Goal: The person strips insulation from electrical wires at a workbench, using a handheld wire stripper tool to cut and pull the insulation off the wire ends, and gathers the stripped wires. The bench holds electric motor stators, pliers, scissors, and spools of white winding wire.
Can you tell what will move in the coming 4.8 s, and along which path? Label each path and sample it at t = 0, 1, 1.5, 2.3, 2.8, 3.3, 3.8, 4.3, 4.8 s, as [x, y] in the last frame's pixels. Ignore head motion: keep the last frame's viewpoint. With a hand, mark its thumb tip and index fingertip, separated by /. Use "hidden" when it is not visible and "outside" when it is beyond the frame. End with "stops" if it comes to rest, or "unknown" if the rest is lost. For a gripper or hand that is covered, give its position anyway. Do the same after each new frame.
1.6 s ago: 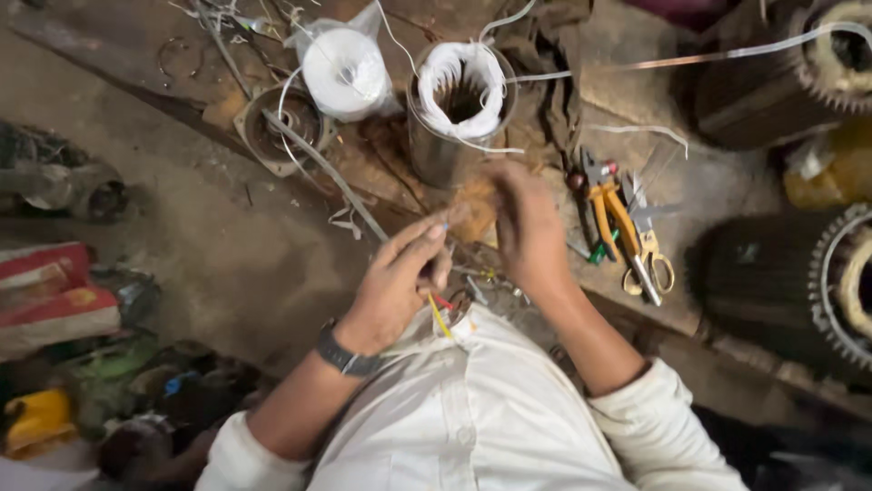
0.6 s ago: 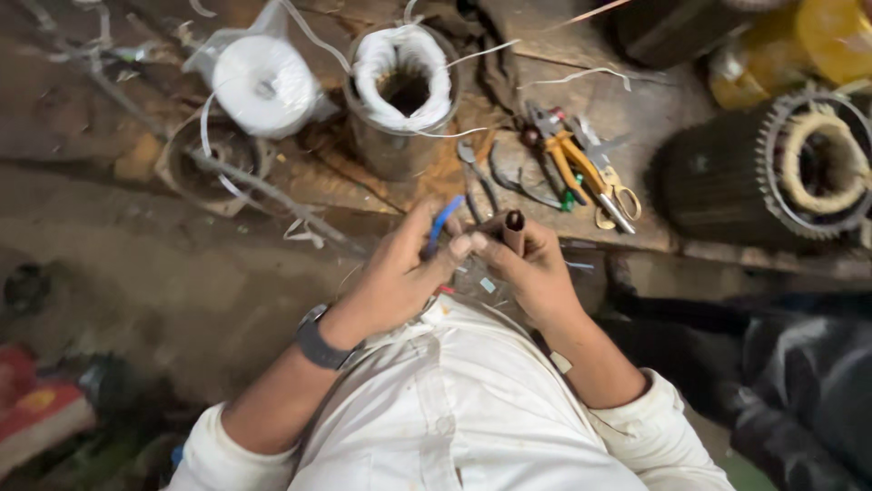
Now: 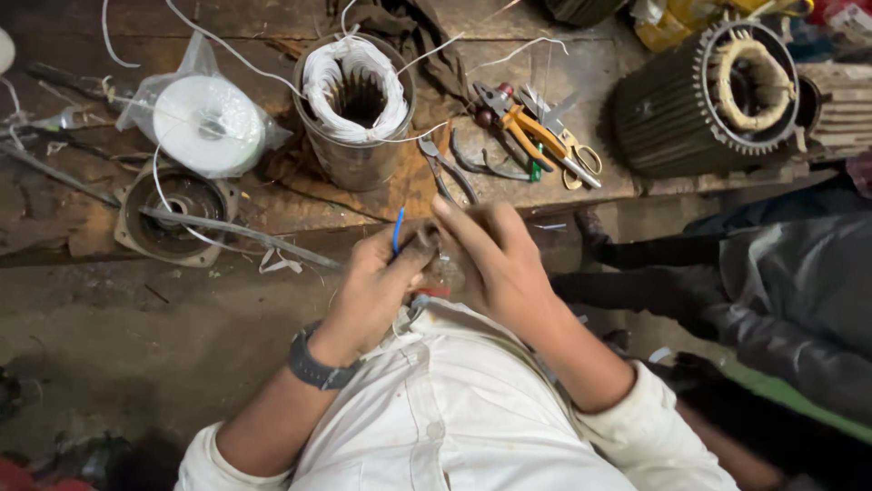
grey three-core cable with blue, yellow and red wires: [259, 236] [240, 231] [233, 228] [221, 235] [212, 242] [215, 237] [219, 235] [225, 233] [244, 234]
small brown sandpaper roll: [433, 235] [391, 245] [373, 240] [393, 244] [487, 204] hidden hidden hidden [472, 271]
left hand: [426, 235]/[441, 242] [374, 242]/[395, 221] [363, 239]/[379, 227] [383, 242]/[409, 232] [399, 251]/[437, 264] [407, 257]/[417, 244] [403, 257]/[420, 245] [401, 259]/[419, 244] [427, 248]/[425, 231]
right hand: [483, 228]/[476, 185] [432, 249]/[422, 195] [426, 254]/[409, 198] [450, 238]/[427, 190] [500, 230]/[488, 182] [471, 236]/[427, 201] [448, 241]/[423, 212] [460, 231]/[430, 203] [469, 259]/[466, 221]

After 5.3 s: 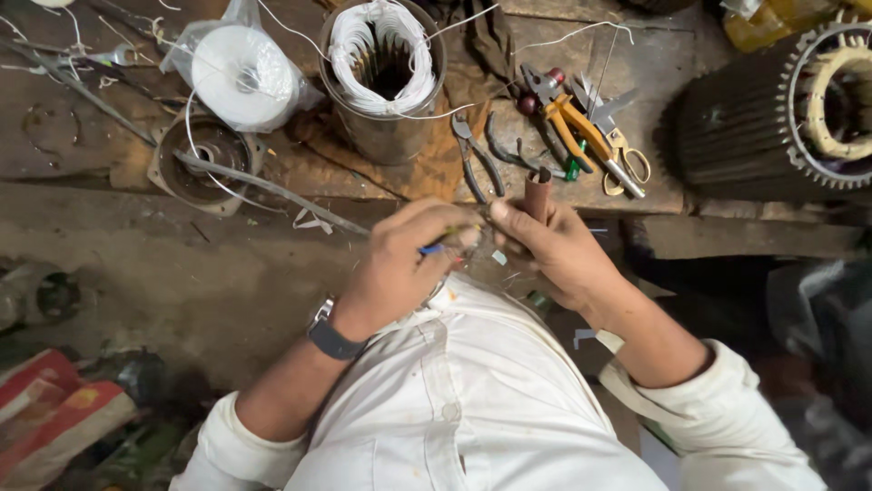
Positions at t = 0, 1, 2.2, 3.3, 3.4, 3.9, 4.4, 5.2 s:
grey three-core cable with blue, yellow and red wires: [292, 196] [275, 204] [239, 199] [249, 196] [244, 195] [237, 194] [233, 195] [240, 191]
small brown sandpaper roll: [537, 195] hidden [494, 271] [413, 257] [419, 248] [450, 202] [431, 207] [502, 282]
left hand: [464, 233]/[472, 215] [410, 215]/[425, 208] [424, 244]/[427, 237] [423, 234]/[443, 229] [419, 233]/[440, 230] [410, 220]/[442, 216] [403, 230]/[423, 237] [411, 259]/[424, 238]
right hand: [508, 220]/[527, 227] [474, 184]/[445, 150] [450, 272]/[458, 277] [460, 240]/[456, 202] [467, 228]/[469, 188] [487, 233]/[472, 183] [478, 223]/[451, 173] [453, 271]/[464, 261]

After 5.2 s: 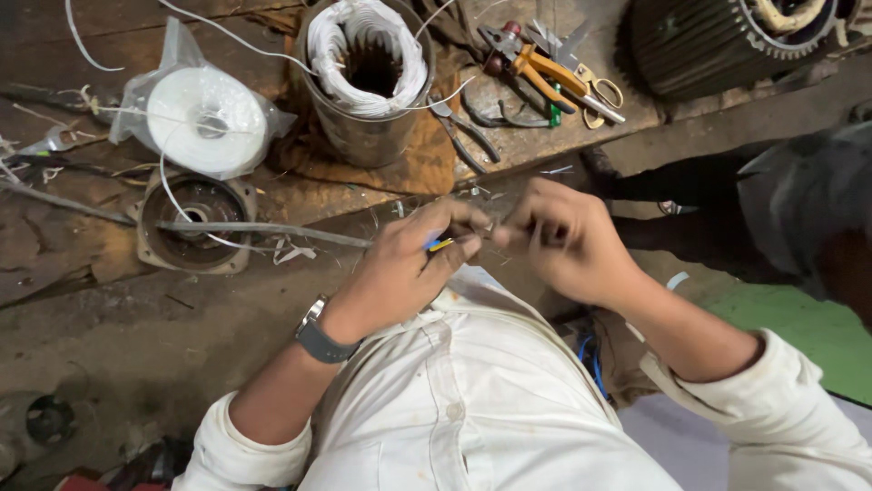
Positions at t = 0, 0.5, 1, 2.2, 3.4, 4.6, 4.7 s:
grey three-core cable with blue, yellow and red wires: [283, 229] [263, 235] [259, 232] [249, 232] [274, 236] [319, 228] [322, 232]
small brown sandpaper roll: [553, 233] [456, 183] hidden hidden hidden [613, 34] [613, 34]
left hand: [474, 240]/[476, 216] [438, 202]/[454, 205] [421, 196]/[446, 184] [399, 205]/[423, 182] [442, 212]/[457, 203] [511, 228]/[479, 212] [519, 230]/[486, 211]
right hand: [504, 240]/[508, 227] [502, 188]/[489, 144] [478, 181]/[463, 145] [481, 174]/[448, 135] [498, 205]/[463, 158] [521, 191]/[490, 171] [525, 202]/[498, 185]

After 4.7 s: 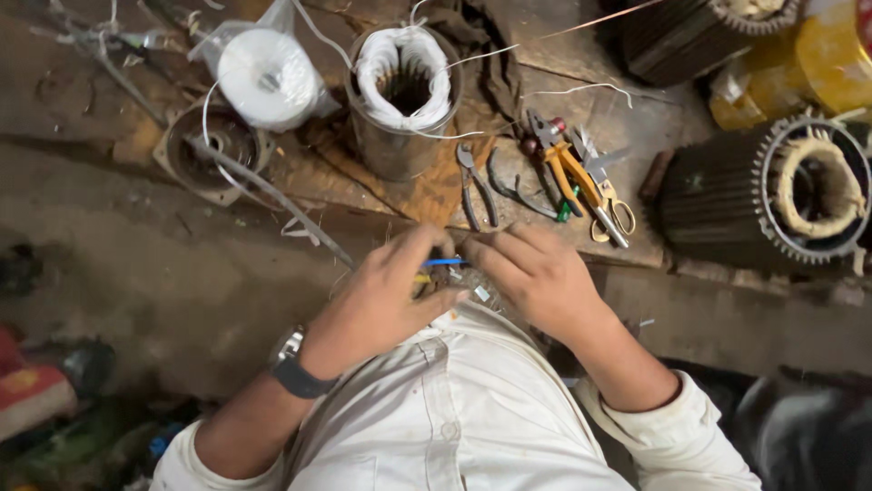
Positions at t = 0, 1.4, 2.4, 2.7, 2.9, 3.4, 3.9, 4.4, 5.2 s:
grey three-core cable with blue, yellow and red wires: [283, 200] [264, 177] [257, 166] [258, 167] [258, 167] [260, 163] [258, 160] [257, 161] [259, 168]
pair of white stator lead wires with copper ends: [484, 55] [448, 199] [428, 210] [429, 208] [427, 206] [421, 202] [424, 205] [424, 206] [427, 211]
left hand: [462, 290]/[442, 259] [436, 178]/[430, 178] [432, 188]/[431, 196] [432, 188]/[431, 195] [431, 190]/[432, 189] [422, 192]/[415, 198] [408, 218]/[406, 205] [414, 215]/[412, 208] [424, 219]/[425, 217]
right hand: [490, 274]/[470, 244] [460, 221]/[455, 211] [440, 247]/[439, 242] [439, 244]/[437, 242] [434, 243]/[432, 240] [419, 237]/[419, 230] [435, 242]/[434, 235] stops

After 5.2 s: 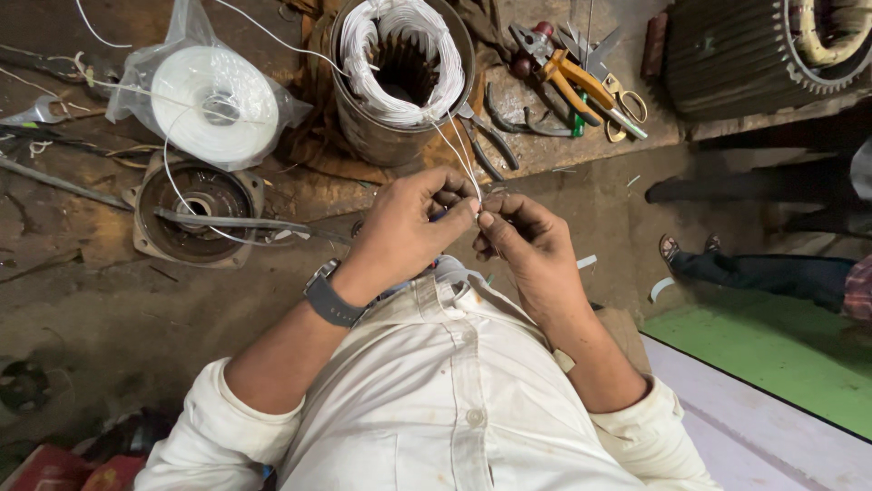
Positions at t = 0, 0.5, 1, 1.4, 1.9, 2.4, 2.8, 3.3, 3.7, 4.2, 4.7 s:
pair of white stator lead wires with copper ends: [478, 199] [478, 195] [479, 191] [476, 185] [488, 179] [480, 200] [477, 195] [479, 193] [479, 191] [478, 194] [488, 197]
left hand: [473, 206]/[469, 201] [478, 206]/[465, 204] [473, 198]/[469, 194] [472, 196]/[460, 187] stops
right hand: [486, 220]/[481, 215] [507, 215]/[503, 188] [498, 221]/[490, 195] [491, 182]/[483, 189] [507, 221]/[517, 195] [498, 203]/[493, 214] [487, 218]/[489, 192] [493, 230]/[509, 218] [484, 213]/[486, 190] [498, 219]/[504, 191] [500, 227]/[506, 238]

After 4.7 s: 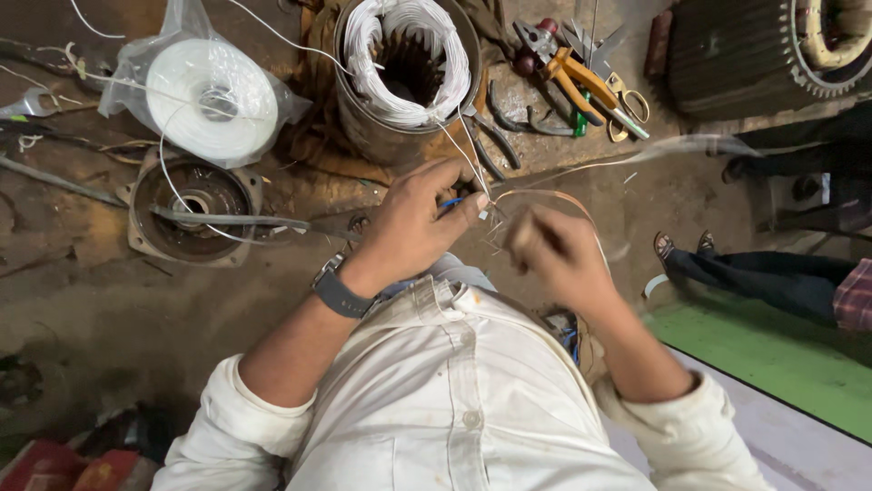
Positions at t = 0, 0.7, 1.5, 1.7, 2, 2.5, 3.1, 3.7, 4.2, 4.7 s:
grey three-core cable with blue, yellow and red wires: [272, 221] [279, 222] [274, 222] [273, 222] [275, 222] [276, 222] [276, 224] [287, 224] [287, 225] [299, 227]
pair of white stator lead wires with copper ends: [496, 198] [490, 192] [488, 188] [489, 188] [498, 197] [491, 193] [488, 189] [503, 199] [507, 190] [518, 190]
right hand: [507, 228]/[513, 239] [497, 213]/[504, 187] [509, 219]/[513, 191] [492, 212]/[501, 190] [499, 220]/[502, 222] [501, 205]/[504, 211] [506, 196]/[492, 210] [543, 254]/[550, 230] [542, 196]/[534, 168] [598, 194]/[599, 167]

